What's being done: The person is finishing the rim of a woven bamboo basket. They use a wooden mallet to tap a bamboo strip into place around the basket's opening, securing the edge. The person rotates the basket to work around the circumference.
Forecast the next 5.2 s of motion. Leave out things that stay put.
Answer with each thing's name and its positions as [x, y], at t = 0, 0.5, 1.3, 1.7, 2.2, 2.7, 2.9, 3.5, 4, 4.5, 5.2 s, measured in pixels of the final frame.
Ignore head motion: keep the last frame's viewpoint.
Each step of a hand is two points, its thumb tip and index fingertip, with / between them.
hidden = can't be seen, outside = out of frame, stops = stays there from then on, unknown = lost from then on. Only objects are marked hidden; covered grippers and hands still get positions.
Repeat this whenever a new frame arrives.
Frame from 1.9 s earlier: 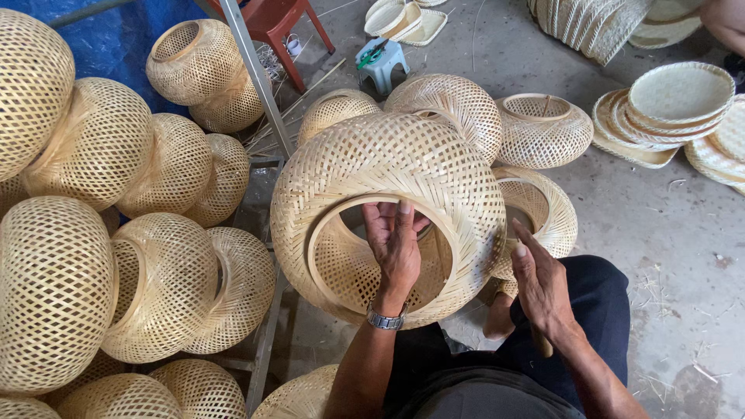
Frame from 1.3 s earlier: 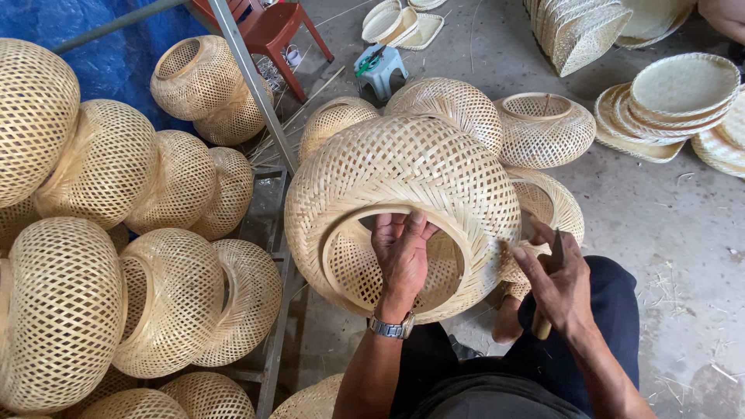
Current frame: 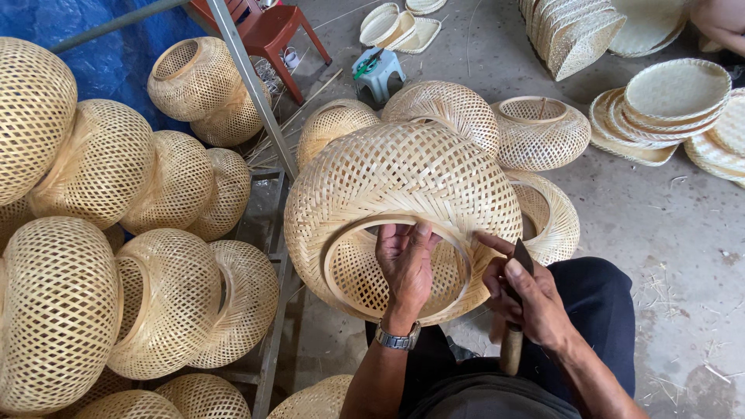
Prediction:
knife with wooden handle: [516, 306] [521, 312] [512, 296] [511, 293] [517, 301] [519, 277] [518, 278] [527, 288] [538, 294] [526, 309] [520, 310]
left hand: [421, 228]/[412, 207] [427, 230]/[416, 209] [443, 240]/[431, 222] [447, 242]/[435, 227] [440, 242]/[426, 223] [426, 242]/[411, 220] [421, 240]/[407, 220] [419, 240]/[405, 217] [421, 238]/[410, 215] [437, 237]/[404, 219] [438, 237]/[408, 220]
right hand: [512, 262]/[482, 236] [499, 270]/[486, 268] [481, 266]/[486, 255] [477, 263]/[483, 253] [479, 260]/[469, 233] [475, 245]/[458, 242] [473, 248]/[457, 244] [468, 237]/[468, 267] [476, 237]/[474, 263] [471, 259]/[457, 258] [471, 260]/[457, 249]

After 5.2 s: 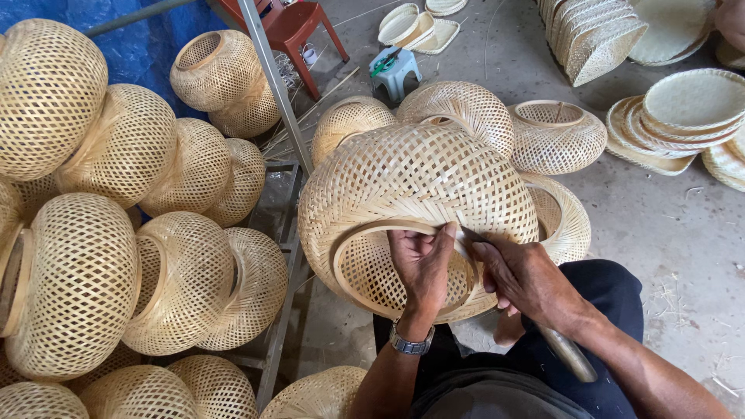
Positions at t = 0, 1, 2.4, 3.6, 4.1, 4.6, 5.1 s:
knife with wooden handle: [527, 303] [518, 320] [554, 313] [553, 248] [555, 248] [565, 260] [567, 261]
left hand: [450, 230]/[421, 213] [456, 235]/[427, 217] [462, 228]/[453, 210] [462, 246]/[460, 225] [463, 246]/[464, 230] [464, 242]/[465, 227] [459, 243]/[464, 223]
right hand: [481, 252]/[468, 243] [483, 281]/[475, 238] [500, 286]/[524, 222] [492, 265]/[478, 229] [491, 264]/[477, 229] [508, 281]/[474, 245] [507, 283]/[468, 240]

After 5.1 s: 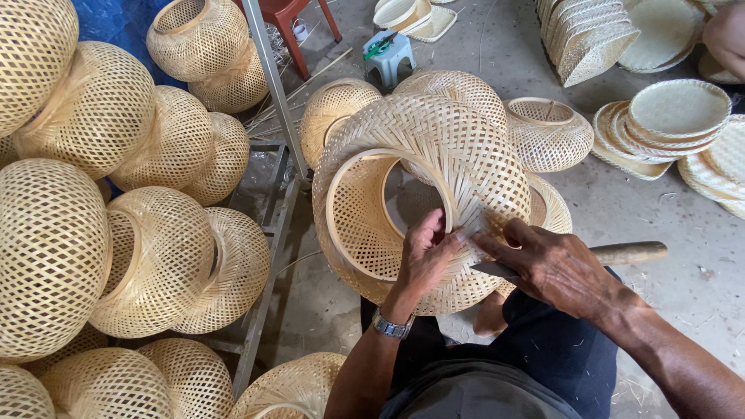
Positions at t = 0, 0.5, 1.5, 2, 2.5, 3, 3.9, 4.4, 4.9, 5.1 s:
round woven bamboo basket: [420, 205] [420, 203] [421, 201] [419, 200] [418, 204] [419, 204] [411, 192] [393, 200] stops
knife with wooden handle: [569, 260] [560, 253] [557, 257] [585, 279] [563, 264] [564, 239] [560, 319] [561, 314] [542, 273] [537, 278]
left hand: [460, 234]/[464, 215] [462, 231]/[463, 219] [465, 231]/[463, 221] [456, 232]/[451, 218] [463, 244]/[450, 222] [461, 242]/[454, 234] [452, 241]/[440, 211] [448, 242]/[429, 205] stops
right hand: [505, 278]/[469, 232] [484, 267]/[462, 229] [485, 267]/[460, 231] [547, 247]/[547, 219] [520, 252]/[527, 226] [506, 237]/[510, 212] [552, 264]/[531, 265] [537, 271]/[530, 243] [483, 268]/[478, 206] [479, 275]/[487, 211]

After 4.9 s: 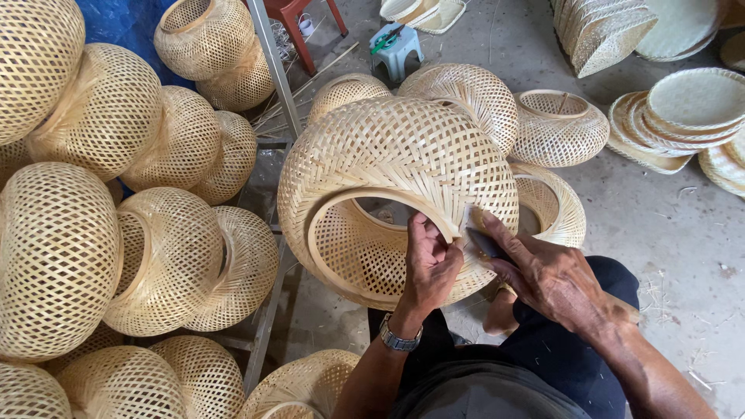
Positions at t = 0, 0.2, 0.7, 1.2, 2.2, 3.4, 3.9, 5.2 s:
round woven bamboo basket: [397, 204] [399, 204] [402, 203] [404, 203] [405, 205] [404, 205] [410, 210] [416, 217]
knife with wooden handle: [551, 276] [546, 281] [548, 285] [563, 283] [565, 283] [601, 245] [569, 271] [578, 263]
left hand: [458, 246]/[437, 207] [457, 244]/[436, 207] [447, 246]/[429, 209] [452, 245]/[438, 212] [449, 247]/[437, 211] [450, 240]/[439, 212] [457, 238]/[442, 222] [475, 258]/[461, 241]
right hand: [490, 271]/[484, 208] [487, 278]/[493, 213] [517, 268]/[542, 215] [485, 277]/[467, 216] [488, 280]/[467, 217] [598, 174]/[596, 143] [551, 225]/[540, 211] [532, 239]/[561, 184]

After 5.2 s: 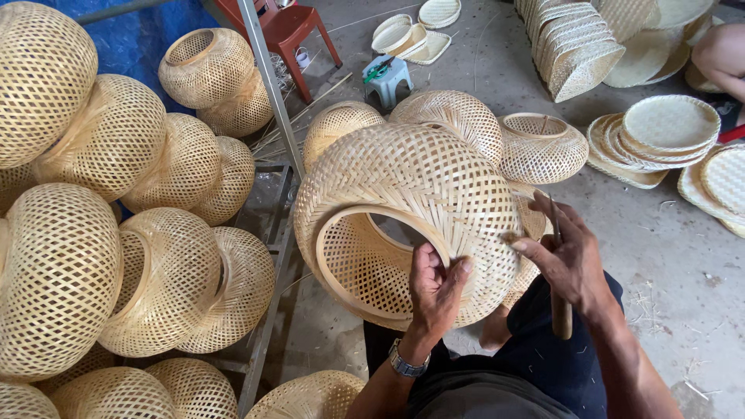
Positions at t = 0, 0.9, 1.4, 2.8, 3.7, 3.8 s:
round woven bamboo basket: [407, 227] [413, 213] [415, 212] [425, 213] [428, 214] [432, 215]
knife with wooden handle: [560, 268] [536, 314] [553, 282] [549, 297] [550, 294] [562, 276]
left hand: [463, 263]/[450, 248] [452, 227]/[453, 198] [460, 243]/[460, 221] [472, 247]/[472, 220] [481, 262]/[476, 233] [481, 262]/[478, 236]
right hand: [517, 246]/[541, 194] [497, 275]/[515, 242] [505, 279]/[503, 249] [494, 296]/[486, 258] [520, 275]/[520, 249] [528, 266]/[522, 243]

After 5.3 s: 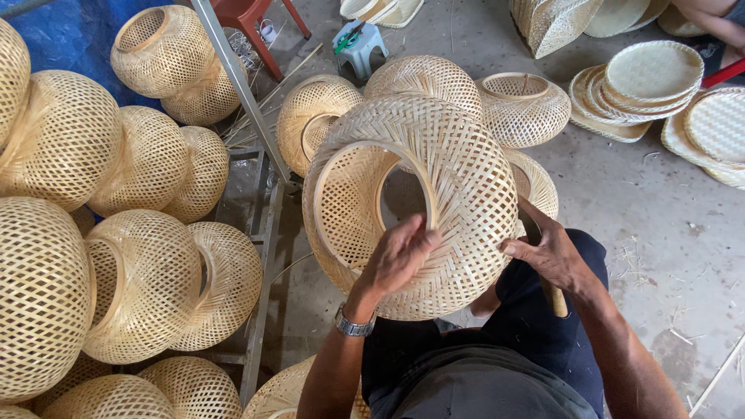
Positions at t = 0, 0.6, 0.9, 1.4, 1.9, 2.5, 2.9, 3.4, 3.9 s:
round woven bamboo basket: [410, 208] [409, 164] [397, 160] [400, 145] [398, 177] [329, 204] [324, 223] [329, 228] [328, 232]
knife with wooden handle: [544, 262] [537, 253] [531, 259] [481, 279] [493, 308] [472, 268] [459, 263] [462, 262] [461, 292]
left hand: [440, 234]/[437, 238] [419, 201]/[415, 165] [433, 206]/[407, 162] [395, 163]/[400, 116] [413, 162]/[405, 140] [343, 184]/[329, 166] [349, 209]/[309, 180] [377, 230]/[315, 209] [390, 235]/[375, 218]
right hand: [504, 250]/[509, 199] [499, 235]/[511, 174] [502, 232]/[508, 187] [506, 224]/[475, 230] [493, 264]/[474, 268] [441, 254]/[448, 202] [421, 256]/[432, 198] [423, 257]/[435, 200] [439, 274]/[421, 238]

